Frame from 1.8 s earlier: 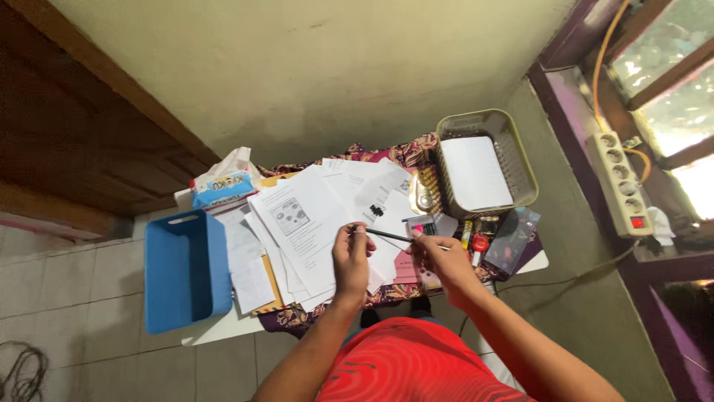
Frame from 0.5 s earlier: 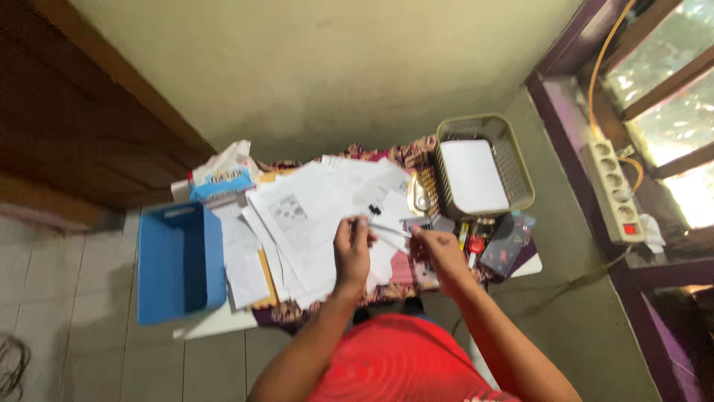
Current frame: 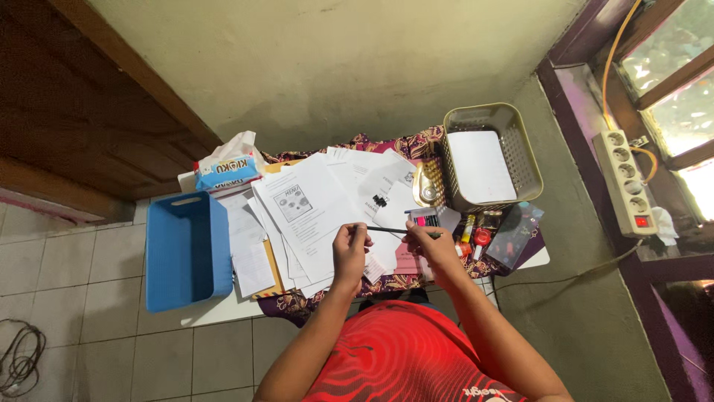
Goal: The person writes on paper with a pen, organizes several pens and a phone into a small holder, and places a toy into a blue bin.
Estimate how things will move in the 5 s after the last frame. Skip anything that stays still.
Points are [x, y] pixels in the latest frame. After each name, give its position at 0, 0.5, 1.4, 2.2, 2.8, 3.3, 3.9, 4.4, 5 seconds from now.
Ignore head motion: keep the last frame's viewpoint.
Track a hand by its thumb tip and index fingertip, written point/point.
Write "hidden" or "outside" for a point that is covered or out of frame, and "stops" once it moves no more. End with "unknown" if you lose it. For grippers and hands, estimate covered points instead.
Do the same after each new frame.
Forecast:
black pen: [390, 230] [412, 245] [439, 257] [449, 233] [449, 233] [449, 233] [449, 233] hidden hidden
clear pencil case tray: [426, 232] [426, 232] [426, 232] [447, 218] [458, 227] [461, 232] [453, 226] [441, 219] [443, 219]
left hand: [362, 226]/[365, 231] [382, 260]/[380, 271] [402, 285]/[399, 283] [437, 279]/[430, 271] [452, 290]/[443, 283] [454, 293]/[442, 283] [452, 288]/[445, 276] [439, 288]/[437, 268] [427, 286]/[434, 258]
right hand: [410, 225]/[406, 241] [422, 226]/[421, 247] [429, 280]/[442, 264] [433, 261]/[438, 243] [442, 268]/[446, 266] [447, 273]/[446, 268] [451, 270]/[448, 267] [444, 266]/[444, 265] [444, 263]/[444, 263]

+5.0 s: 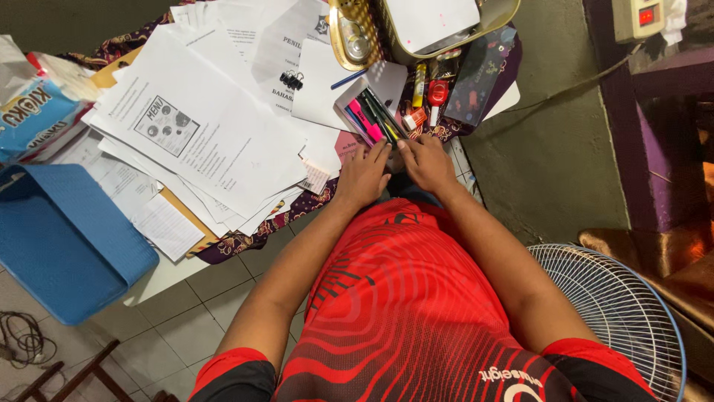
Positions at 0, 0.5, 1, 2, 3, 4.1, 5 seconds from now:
clear pencil case tray: [371, 118] [373, 120] [384, 123] [401, 128] [384, 132] [374, 110] [377, 124]
dark patterned pencil case sleeve: [480, 77] [480, 77] [480, 77] [480, 77] [517, 70] [241, 151] [239, 167]
small white barcode packet: [315, 179] [315, 179] [315, 179] [315, 179] [315, 179] [315, 179] [327, 159]
left hand: [388, 179]/[388, 144] [379, 170]/[389, 138] [393, 171]/[388, 148] [393, 149]/[390, 148] [404, 139]/[363, 148] [265, 156]/[221, 155] [336, 174]/[313, 151]
right hand: [401, 147]/[402, 144] [398, 147]/[408, 141] [416, 170]/[412, 147] [456, 167]/[451, 150] [489, 102]/[551, 53] [346, 138]/[352, 114] [392, 130]/[398, 123]

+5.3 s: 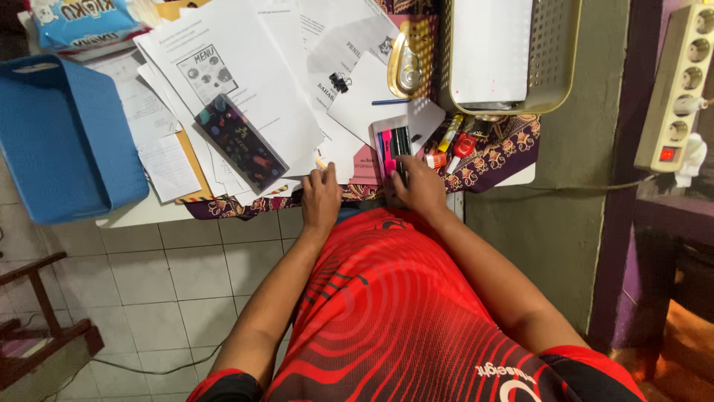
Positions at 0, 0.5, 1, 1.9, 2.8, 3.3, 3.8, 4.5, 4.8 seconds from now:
small white barcode packet: [330, 164] [348, 167] [398, 148] [403, 135] [402, 133] [403, 131] [396, 129] [399, 139] [399, 139]
left hand: [335, 182]/[328, 164] [370, 186]/[368, 175] [412, 185]/[409, 167] [383, 131]/[387, 120] [390, 156]/[390, 125] [394, 164]/[399, 133] [396, 171]/[401, 134] [400, 168]/[402, 139] [392, 182]/[389, 173]
right hand: [394, 169]/[400, 159] [389, 170]/[392, 155] [410, 153]/[401, 158] [408, 137]/[418, 131] [401, 166]/[407, 139] [401, 172]/[406, 144] [401, 176]/[408, 141] [434, 174]/[445, 150] [451, 163]/[469, 157]

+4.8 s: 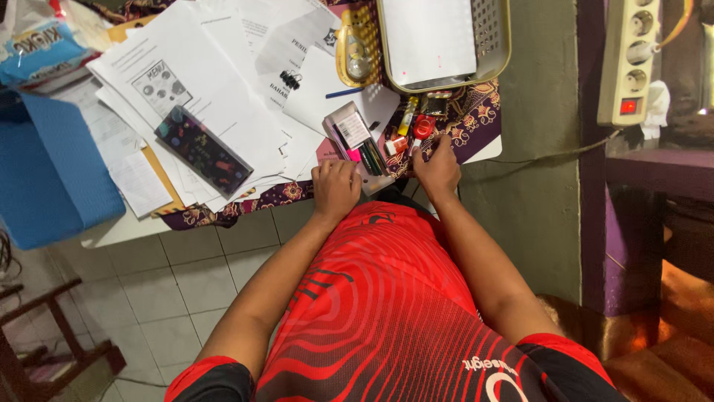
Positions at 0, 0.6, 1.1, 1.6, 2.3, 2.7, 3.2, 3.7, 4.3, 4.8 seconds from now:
clear pencil case tray: [358, 147] [360, 145] [361, 143] [357, 143] [357, 142] [360, 141] [360, 144] [360, 146] [373, 144] [372, 147]
dark patterned pencil case sleeve: [203, 152] [203, 152] [203, 152] [203, 152] [203, 152] [203, 152] [203, 152] [203, 152] [211, 153] [222, 148]
red correction tape: [423, 130] [411, 144] [370, 173] hidden hidden hidden [357, 181] [348, 180] stops
left hand: [357, 174]/[354, 165] [367, 192]/[368, 186] [378, 210]/[382, 199] [378, 209]/[378, 201] [377, 209]/[376, 203] [369, 195]/[371, 191] [361, 190]/[356, 161] [357, 190]/[351, 157] [249, 153]/[195, 166] [264, 143]/[212, 159]
right hand: [415, 148]/[433, 140] [416, 160]/[423, 164] [384, 174]/[392, 169] [372, 163]/[367, 159] [360, 164]/[361, 156] [366, 167]/[369, 164] [373, 173]/[376, 169] [362, 198]/[386, 159] [380, 185]/[395, 153] [384, 182]/[398, 170]

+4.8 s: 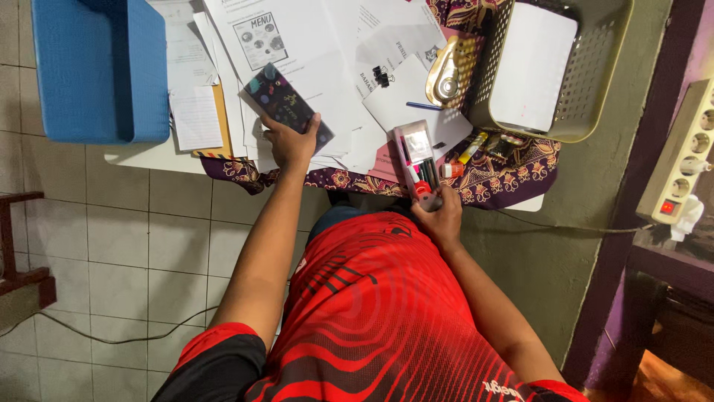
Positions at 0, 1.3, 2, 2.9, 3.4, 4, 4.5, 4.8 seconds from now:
clear pencil case tray: [418, 163] [402, 162] [393, 166] [386, 165] [382, 173] stops
dark patterned pencil case sleeve: [287, 109] [309, 134] [309, 124] [311, 124] [310, 134] [314, 144] [330, 158] [331, 161]
left hand: [319, 120]/[261, 115] [316, 154]/[328, 106] [329, 159]/[342, 116] [334, 162]/[348, 121] [329, 170]/[352, 135] [340, 177]/[357, 139] [361, 191]/[371, 148] [362, 192]/[371, 147]
right hand: [417, 200]/[436, 193] [415, 196]/[433, 188] [411, 199]/[430, 191] [409, 196]/[425, 186] [404, 196]/[409, 163] [401, 199]/[405, 168] [399, 188]/[398, 155] [399, 186]/[396, 153]

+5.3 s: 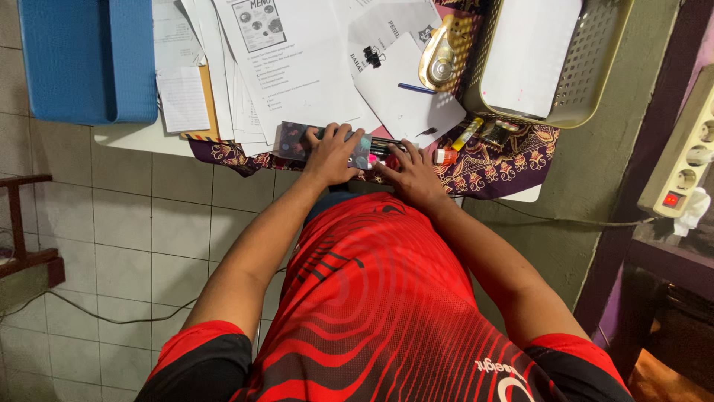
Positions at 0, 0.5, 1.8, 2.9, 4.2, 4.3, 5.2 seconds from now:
clear pencil case tray: [382, 153] [383, 152] [400, 135] hidden hidden hidden hidden
dark patterned pencil case sleeve: [324, 146] [325, 148] [352, 138] [354, 130] stops
left hand: [359, 175]/[362, 131] [363, 173]/[363, 130] [384, 156]/[391, 111] [371, 152]/[370, 106] [360, 161]/[366, 105] stops
right hand: [389, 188]/[374, 164] [387, 190]/[370, 163] [405, 141]/[405, 125] [395, 140]/[397, 127] [378, 138]/[397, 109] [378, 139]/[396, 108] [381, 144]/[402, 129]

